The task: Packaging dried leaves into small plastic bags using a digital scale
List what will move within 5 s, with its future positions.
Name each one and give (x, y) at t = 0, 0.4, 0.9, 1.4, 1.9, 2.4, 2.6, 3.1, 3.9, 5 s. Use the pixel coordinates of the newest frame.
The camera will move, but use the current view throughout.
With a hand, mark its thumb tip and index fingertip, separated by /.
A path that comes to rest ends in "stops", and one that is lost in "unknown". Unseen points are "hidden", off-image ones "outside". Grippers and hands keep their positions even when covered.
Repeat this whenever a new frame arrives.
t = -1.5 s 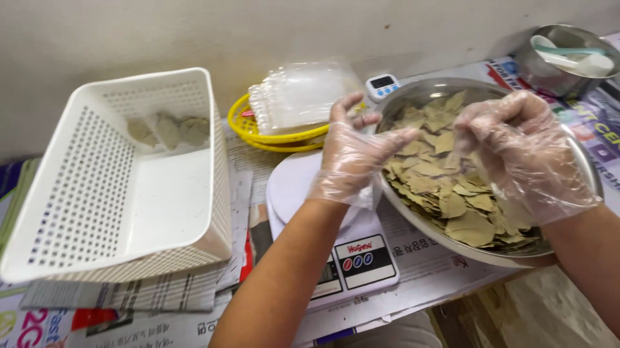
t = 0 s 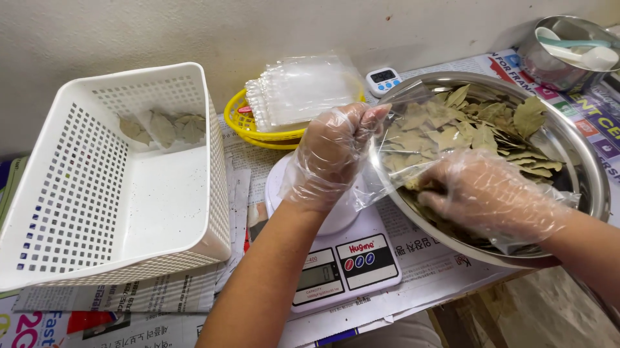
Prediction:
small clear plastic bag: (395, 155) (396, 149) (390, 149) (386, 152) (397, 157) (397, 157) (396, 157) (402, 163) (419, 176) (431, 165)
handful of dried bay leaves: hidden hidden hidden hidden (448, 111) (456, 104) (453, 138) (481, 86) (450, 95) (425, 151)
left hand: (379, 114)/(379, 120) (376, 114)/(382, 114) (364, 106)/(358, 127) (367, 108)/(351, 132) (370, 115)/(374, 119) (373, 116)/(381, 131) (370, 114)/(372, 135) (382, 124)/(372, 140) (402, 136)/(388, 148) (410, 134)/(423, 124)
right hand: (423, 198)/(423, 188) (470, 148)/(463, 149) (427, 161)/(421, 126) (419, 147)/(412, 135) (461, 99)/(458, 85) (477, 96)/(474, 74) (457, 136)/(442, 123) (503, 74)/(511, 68) (466, 94)/(471, 78) (432, 122)/(435, 124)

